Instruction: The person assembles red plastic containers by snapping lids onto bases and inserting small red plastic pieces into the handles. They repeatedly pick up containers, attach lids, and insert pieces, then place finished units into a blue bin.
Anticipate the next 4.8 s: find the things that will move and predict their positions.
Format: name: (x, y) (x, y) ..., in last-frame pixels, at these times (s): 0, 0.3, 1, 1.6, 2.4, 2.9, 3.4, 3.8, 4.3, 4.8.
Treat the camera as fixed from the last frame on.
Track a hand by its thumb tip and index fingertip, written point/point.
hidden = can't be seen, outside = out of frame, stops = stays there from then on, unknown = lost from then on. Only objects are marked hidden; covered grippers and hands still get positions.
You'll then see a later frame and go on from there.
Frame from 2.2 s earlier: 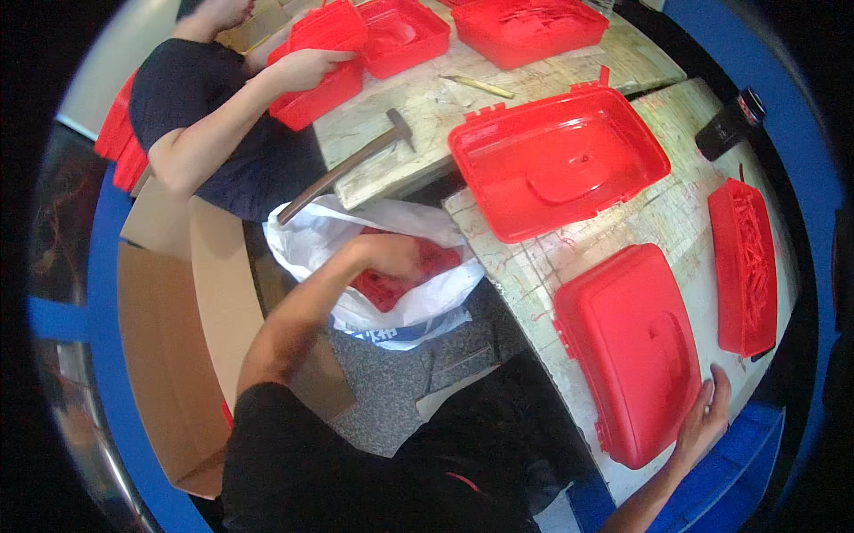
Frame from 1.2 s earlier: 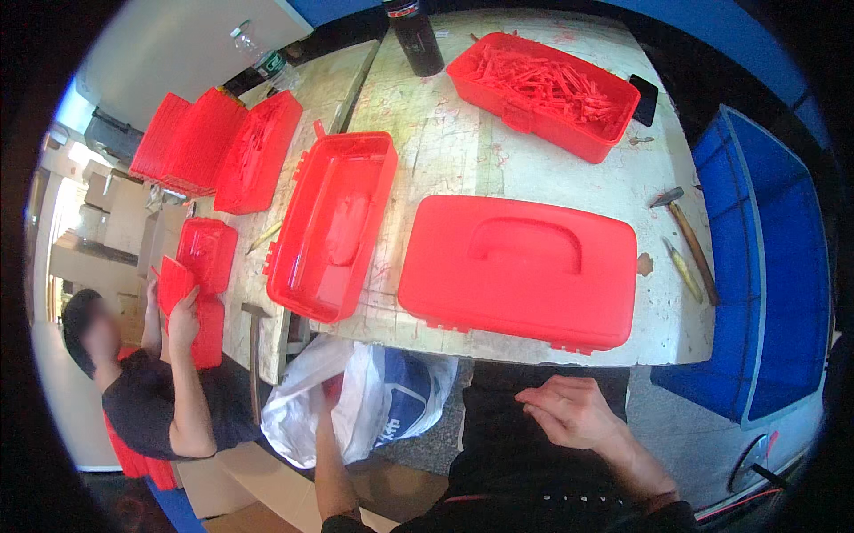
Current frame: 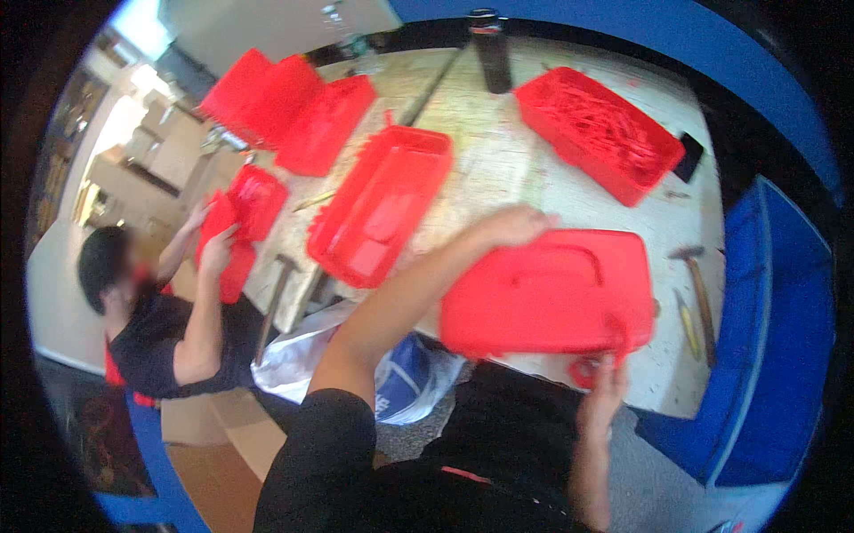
red plastic toolbox lid: (550, 293) (553, 308) (555, 317) (568, 326) (528, 347) (490, 345) (510, 348) (533, 372) (555, 377) (559, 375)
red plastic handle: (584, 372) (685, 319) (710, 387) (686, 377) (706, 365) (710, 392) (710, 390) (642, 406) (603, 423) (676, 417)
left hand: (553, 223)/(537, 226) (518, 273)/(512, 264) (510, 284)/(509, 273) (516, 314)/(514, 314) (483, 254)/(498, 255) (435, 260)/(457, 267) (464, 251)/(482, 256) (503, 277)/(539, 289) (556, 311)/(572, 320) (551, 281)/(574, 297)
right hand: (608, 354)/(600, 344) (676, 337)/(678, 328) (701, 396)/(709, 392) (673, 393)/(682, 378) (694, 378)/(696, 378) (698, 395)/(706, 394) (697, 397)/(706, 396) (637, 411)/(621, 399) (592, 425)/(585, 419) (681, 404)/(659, 417)

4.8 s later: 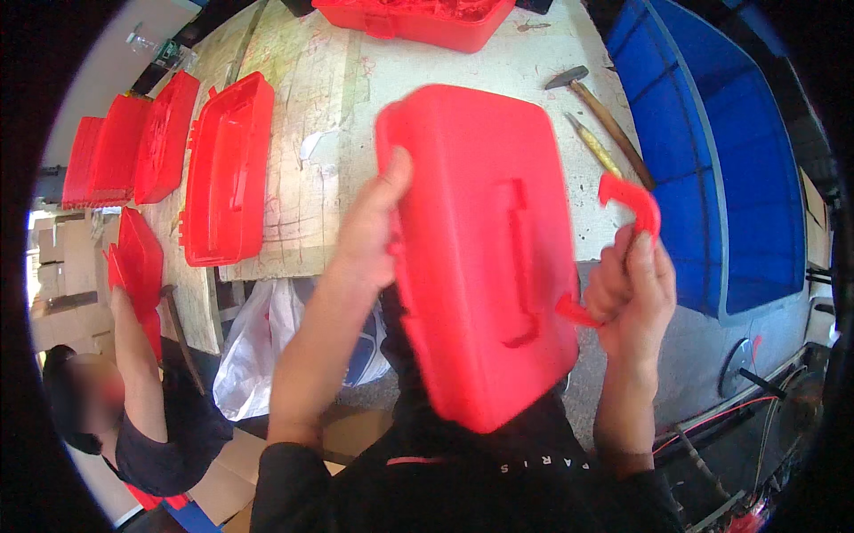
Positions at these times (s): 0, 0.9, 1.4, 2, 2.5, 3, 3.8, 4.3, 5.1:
red plastic toolbox lid: (480, 253) (511, 278) (486, 280) (471, 302) (448, 311) (456, 320) (465, 291) (443, 273) (449, 272)
red plastic handle: (638, 247) (590, 303) (558, 303) (529, 328) (502, 305) (491, 311) (502, 338) (482, 302) (475, 290)
left hand: (395, 150)/(442, 159) (468, 203)/(512, 201) (416, 16)/(491, 47) (548, 187)/(532, 228) (486, 188)/(523, 189) (461, 234)/(496, 205) (404, 121)/(465, 160) (373, 333)/(380, 267) (375, 281)/(393, 229)
right hand: (637, 229)/(615, 254) (587, 299)/(571, 304) (584, 306)/(540, 330) (543, 341)/(523, 367) (508, 321)/(496, 344) (501, 320)/(490, 345) (491, 373)/(510, 347) (477, 368)/(488, 309) (460, 361)/(464, 306)

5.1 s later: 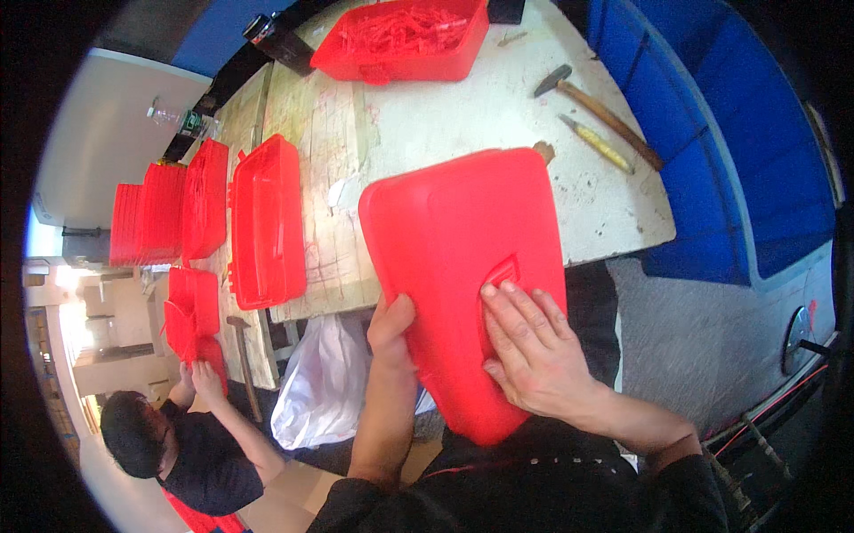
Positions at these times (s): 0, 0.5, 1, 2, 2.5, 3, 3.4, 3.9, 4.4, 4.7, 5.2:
red plastic toolbox lid: (467, 286) (460, 296) (460, 288) (464, 285) (457, 285) (459, 285) (459, 284) (444, 293) (442, 299) (456, 301) (467, 297)
red plastic handle: (494, 300) (458, 308) (507, 306) (526, 299) (523, 302) (523, 304) (527, 302) (478, 315) (451, 319) (450, 322) (464, 319)
yellow-handled knife: (598, 144) (584, 143) (553, 309) (552, 302) (551, 312) (548, 300) (554, 324) (516, 247) (560, 333) (542, 328) (519, 234)
left hand: (399, 302)/(415, 256) (358, 275)/(387, 248) (394, 283)/(428, 260) (414, 288)/(448, 259) (397, 290)/(436, 260) (404, 294)/(439, 260) (403, 297)/(438, 263) (365, 285)/(396, 261) (340, 283)/(368, 256) (355, 273)/(380, 253) (361, 271)/(390, 250)
right hand: (489, 370)/(483, 316) (592, 156)/(593, 139) (554, 312)/(553, 311) (552, 305)/(557, 313) (554, 315)/(559, 322) (548, 301)/(554, 308) (555, 329)/(557, 336) (501, 276)/(522, 246) (534, 345)/(551, 315) (514, 341)/(531, 309) (497, 245)/(519, 231)

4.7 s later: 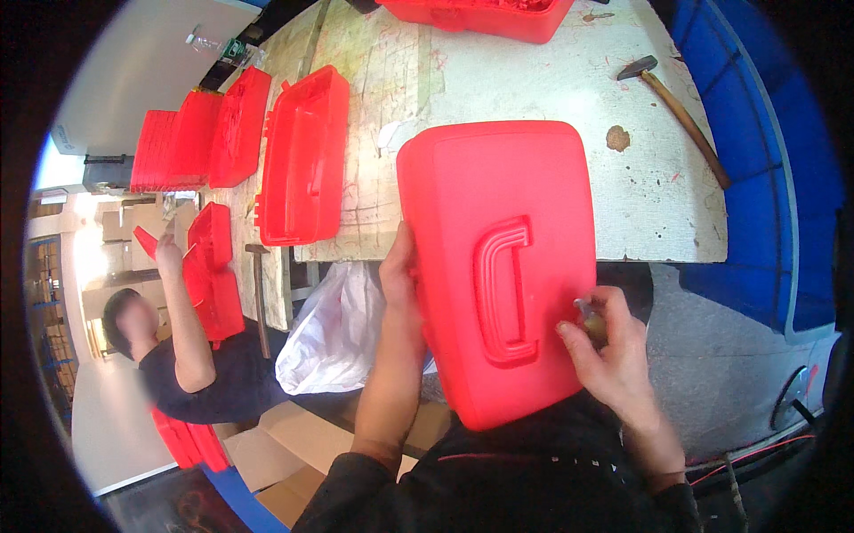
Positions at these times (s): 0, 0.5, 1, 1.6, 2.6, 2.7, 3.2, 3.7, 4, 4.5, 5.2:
red plastic toolbox lid: (498, 270) (512, 269) (418, 224) (276, 166) (292, 163) stops
red plastic handle: (491, 293) (509, 294) (445, 283) hidden hidden hidden hidden hidden hidden hidden hidden
yellow-handled knife: (591, 321) (591, 217) (670, 199) (652, 198) (660, 214) stops
red tray of small plastic pieces: (478, 16) (478, 16) (478, 16) (478, 16) (478, 16) (478, 16) (478, 16) outside (471, 21) (457, 34) outside
left hand: (398, 223)/(429, 206) (407, 223)/(443, 204) (318, 229)/(336, 188) (317, 109)/(310, 111) (687, 272)/(724, 247) (705, 294)/(735, 274) (680, 294)/(703, 278) (484, 31)/(485, 17) (427, 50)/(440, 42) (477, 41)/(462, 27) (499, 46)/(490, 36)
right hand: (560, 328)/(583, 298) (566, 224)/(591, 214) (659, 205)/(672, 182) (651, 224)/(662, 196) (657, 275)/(664, 249) (657, 286)/(665, 265) (654, 298)/(659, 289) (631, 321)/(633, 309) (666, 303)/(667, 287) (672, 251)/(670, 240) (642, 245)/(638, 227)

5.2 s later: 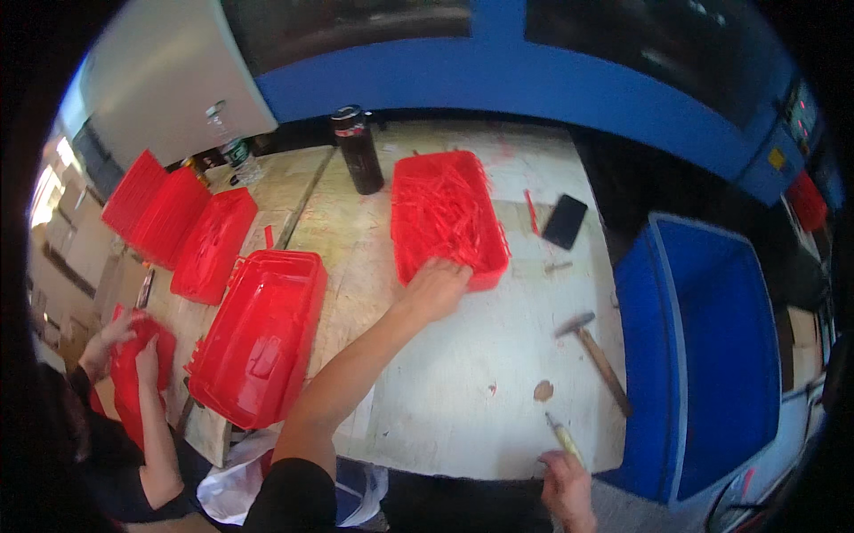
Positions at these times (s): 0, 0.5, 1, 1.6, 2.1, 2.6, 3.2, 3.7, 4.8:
red plastic toolbox lid: hidden hidden hidden (788, 267) (452, 392) (433, 413) (447, 410) stops
small red plastic pieces: hidden hidden hidden hidden hidden hidden (476, 220) (526, 315) (453, 218)
left hand: (467, 291)/(462, 278) (512, 444)/(509, 443) (506, 528)/(495, 524) (502, 515)/(491, 512) (392, 477)/(395, 473) (380, 445)/(377, 441) (411, 449)/(405, 445) (422, 453)/(425, 441) (325, 456)/(324, 449)
right hand: (549, 467)/(547, 456) (604, 478)/(617, 458) (676, 460)/(671, 434) (833, 264)/(830, 246) (532, 472)/(519, 453) (501, 333)/(502, 328) (470, 215)/(474, 221) (521, 306)/(508, 313) (449, 219)/(454, 219)

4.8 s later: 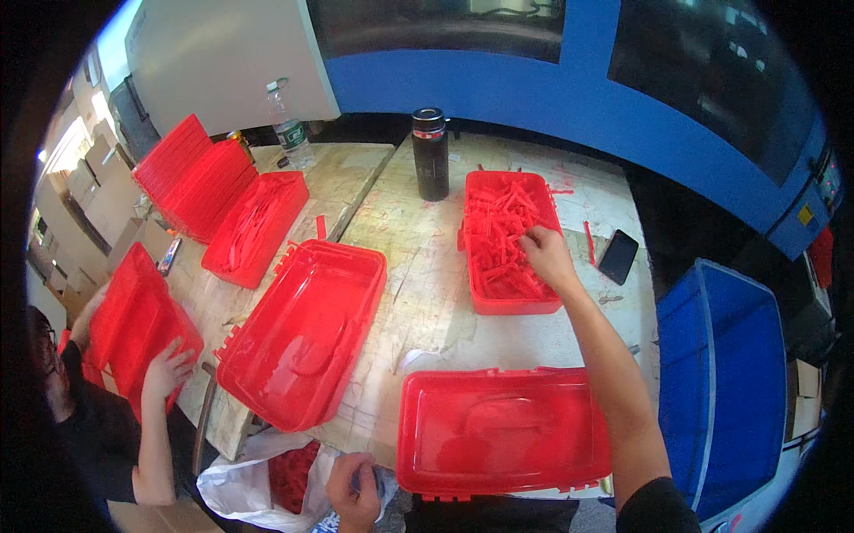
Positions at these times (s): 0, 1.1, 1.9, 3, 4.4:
red plastic toolbox lid: (504, 432) (513, 425) (497, 488) (501, 494) (502, 492)
small red plastic pieces: (524, 240) (606, 491) hidden (525, 410) (529, 410)
left hand: (370, 465)/(370, 458) (597, 424)/(608, 414) (507, 403)/(518, 378) (510, 407)/(504, 399) (513, 403)/(511, 397)
right hand: (521, 240)/(524, 241) (597, 504)/(605, 487) (552, 434)/(561, 429) (531, 414)/(528, 427) (537, 407)/(526, 417)

